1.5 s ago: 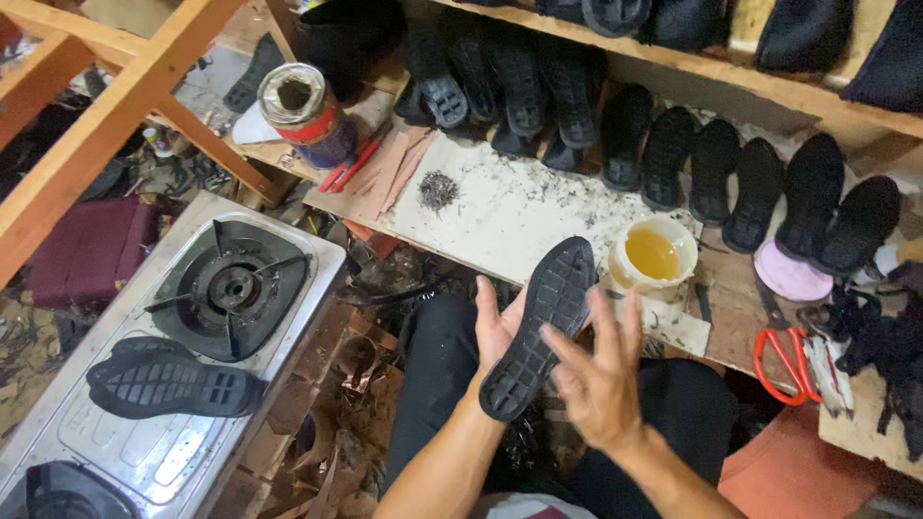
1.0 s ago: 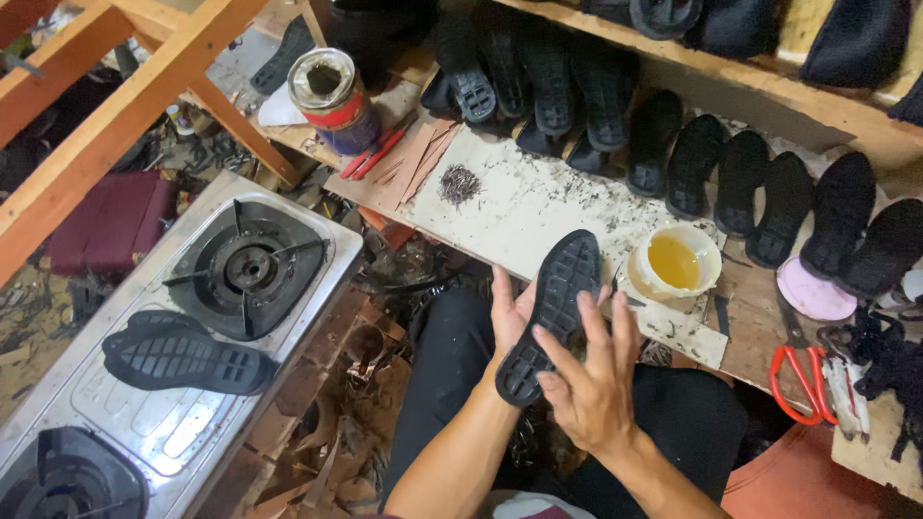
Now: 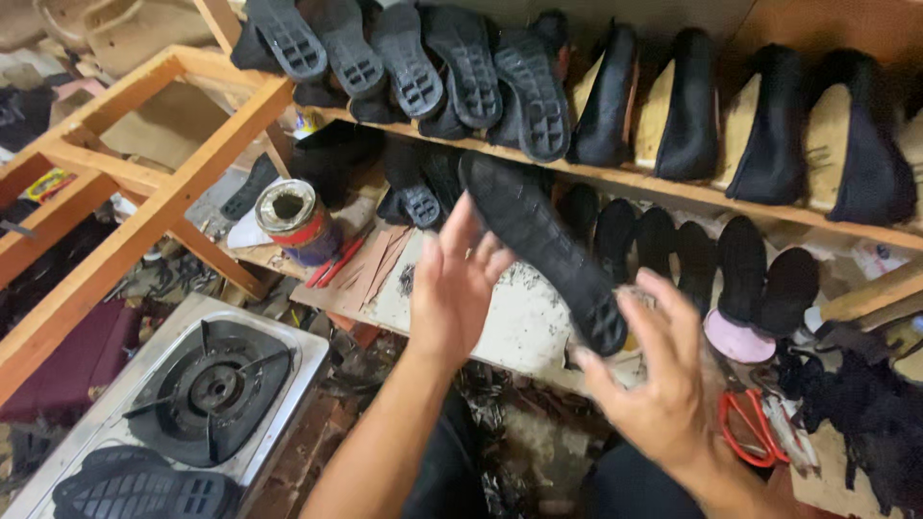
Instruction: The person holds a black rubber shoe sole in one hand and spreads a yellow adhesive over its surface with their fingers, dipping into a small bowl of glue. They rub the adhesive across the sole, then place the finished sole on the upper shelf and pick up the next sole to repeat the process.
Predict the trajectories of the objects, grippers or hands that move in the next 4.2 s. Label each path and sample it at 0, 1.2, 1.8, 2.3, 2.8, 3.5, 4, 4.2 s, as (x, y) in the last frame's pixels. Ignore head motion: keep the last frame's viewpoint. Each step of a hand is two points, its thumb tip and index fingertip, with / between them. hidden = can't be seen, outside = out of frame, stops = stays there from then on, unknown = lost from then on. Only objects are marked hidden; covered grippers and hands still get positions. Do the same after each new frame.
black rubber shoe sole: (545, 248) hidden (609, 101) stops
stack of black rubber soles: (141, 487) (141, 487) (148, 487) (171, 480) (487, 322) (495, 293) (488, 306) (488, 304)
black rubber shoe sole: hidden hidden hidden hidden (486, 324) (492, 299) stops
left hand: (431, 238)/(474, 191) (269, 504)/(283, 475) (144, 478)/(112, 505) (164, 479)/(88, 483) (480, 322)/(453, 298) (490, 320)/(447, 270) (488, 310)/(469, 286) (470, 355)/(470, 336)
right hand: (584, 356)/(629, 294) (546, 386)/(536, 355) (509, 459)/(511, 411) (534, 463)/(519, 422) (532, 464)/(530, 426) (548, 432)/(554, 399) (509, 382)/(523, 342) (515, 364)/(530, 332)

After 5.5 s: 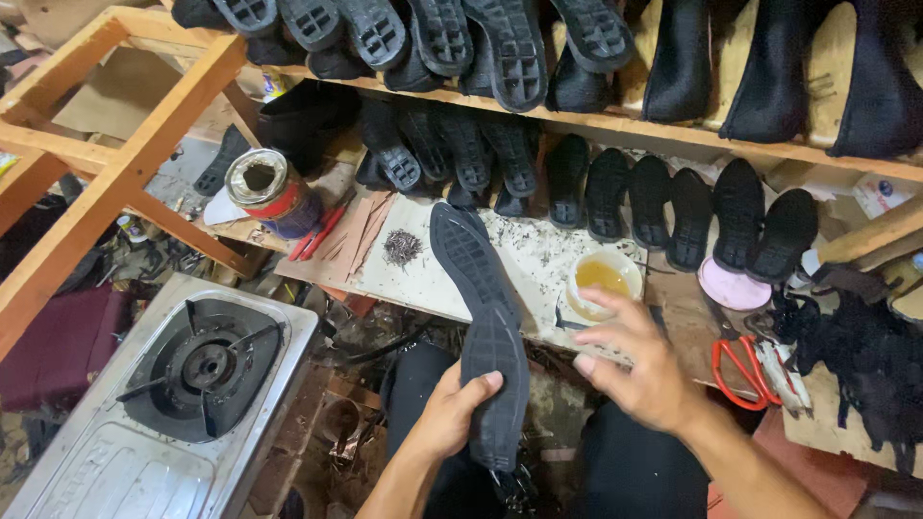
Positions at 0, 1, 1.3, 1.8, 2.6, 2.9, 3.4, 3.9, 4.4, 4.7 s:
black rubber shoe sole: (495, 386) (510, 385) (500, 360) (499, 377) (479, 342) (488, 335) (536, 393) (508, 389) (530, 405) (535, 415)
left hand: (493, 377)/(502, 360) (505, 367)/(516, 351) (495, 342)/(503, 325) (505, 397)/(518, 356) (490, 362)/(488, 313) (523, 388)/(509, 334) (533, 427)/(549, 388) (503, 388)/(507, 349) (523, 394)/(533, 343) (531, 424)/(550, 376)
right hand: (588, 367)/(580, 345) (565, 413)/(534, 401) (542, 421)/(541, 374) (554, 403)/(523, 389) (563, 406)/(533, 401) (555, 396)/(557, 339) (568, 361)/(561, 307) (602, 313)/(616, 300) (584, 369)/(546, 342) (588, 350)/(546, 331)

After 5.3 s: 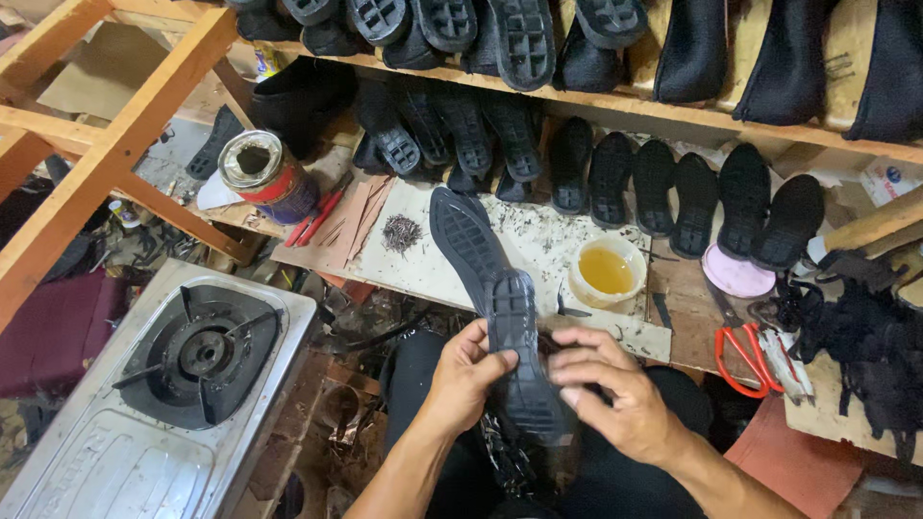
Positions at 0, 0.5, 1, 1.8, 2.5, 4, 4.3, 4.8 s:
black rubber shoe sole: (521, 356) (526, 382) (512, 356) (520, 358) (492, 319) (507, 400) (508, 394) (517, 405)
left hand: (515, 355)/(518, 327) (523, 401)/(538, 343) (513, 388)/(524, 323) (516, 383)/(529, 333) (505, 336)/(499, 294) (419, 361)/(516, 331) (426, 353)/(517, 323) (440, 353)/(532, 328)
right hand: (566, 398)/(553, 383) (577, 376)/(538, 351) (570, 376)/(540, 358) (578, 366)/(552, 330) (558, 395)/(526, 388) (610, 340)/(584, 321) (535, 446)/(517, 410) (542, 387)/(533, 352)

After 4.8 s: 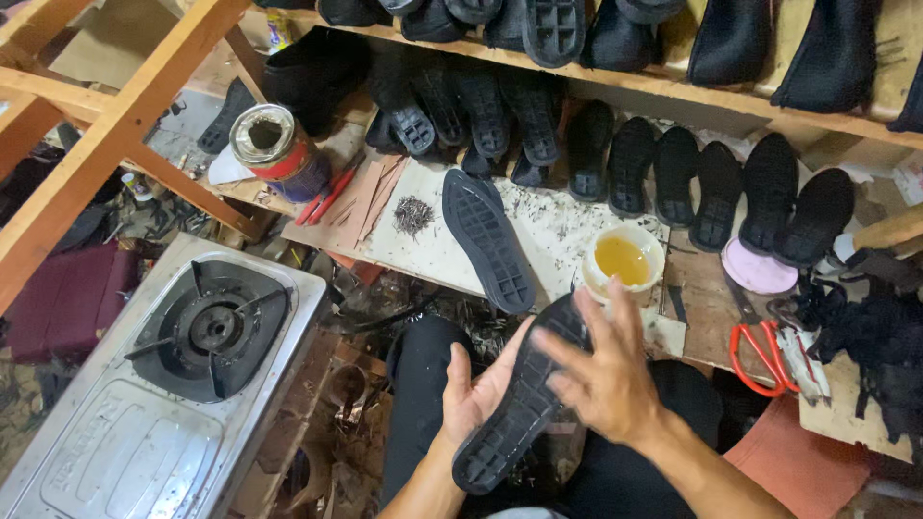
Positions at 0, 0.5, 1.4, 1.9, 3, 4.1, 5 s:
black rubber shoe sole: (525, 394) (524, 384) (551, 347) (522, 324) outside outside outside
black rubber shoe sole: hidden hidden hidden hidden hidden (494, 247) (486, 361)
left hand: (449, 338)/(543, 316) (473, 322)/(532, 319) (465, 308)/(548, 282) (440, 290)/(520, 251) (535, 43)/outside (454, 345)/(463, 313) (480, 356)/(496, 344)
right hand: (550, 376)/(543, 341) (615, 297)/(624, 284) (561, 412)/(538, 368) (546, 438)/(533, 399) (727, 52)/outside (510, 310)/(517, 272) (597, 325)/(599, 320)

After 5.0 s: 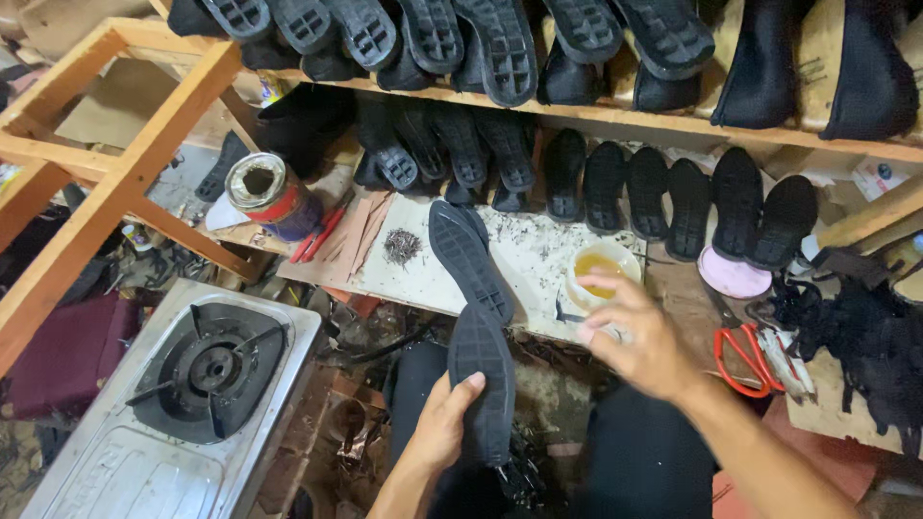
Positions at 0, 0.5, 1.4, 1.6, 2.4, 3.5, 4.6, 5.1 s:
black rubber shoe sole: (482, 383) (522, 417) (498, 355) (506, 373) (513, 366) (503, 338) (534, 393) (531, 368)
left hand: (475, 379)/(490, 366) (520, 415)/(543, 398) (510, 388)/(510, 348) (511, 387)/(514, 362) (518, 382)/(521, 340) (512, 361)/(513, 315) (452, 362)/(504, 361) (532, 382)/(531, 355)
right hand: (584, 340)/(586, 334) (582, 353)/(547, 337) (557, 388)/(547, 341) (580, 309)/(591, 268) (577, 393)/(547, 391) (569, 390)/(539, 360) (614, 340)/(616, 265) (579, 308)/(591, 265)

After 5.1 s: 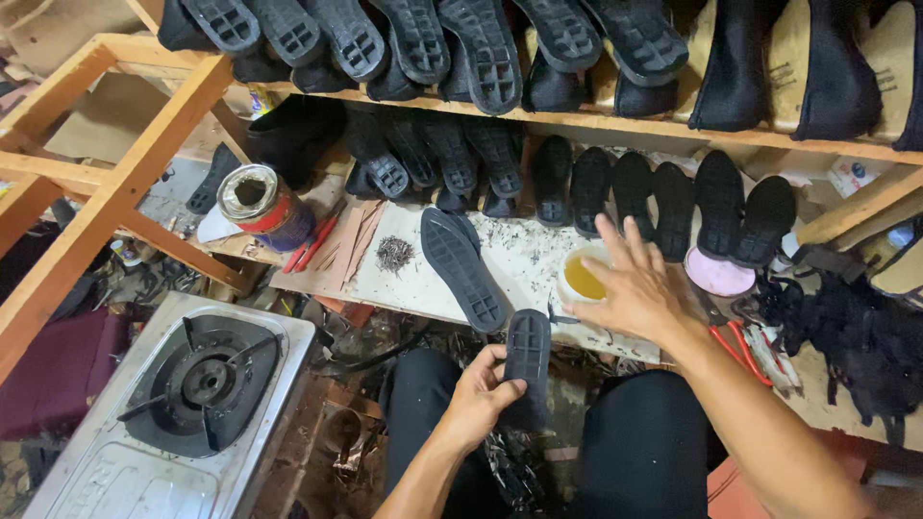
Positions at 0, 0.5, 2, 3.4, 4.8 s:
black rubber shoe sole: (525, 371) (527, 383) (502, 384) (509, 362) (463, 324)
left hand: (527, 385)/(525, 358) (521, 385)/(518, 335) (499, 404)/(506, 345) (510, 392)/(517, 331) (499, 352)/(473, 314)
right hand: (570, 310)/(581, 267) (567, 373)/(552, 344) (579, 338)/(580, 334) (565, 375)/(537, 358) (540, 385)/(529, 351)

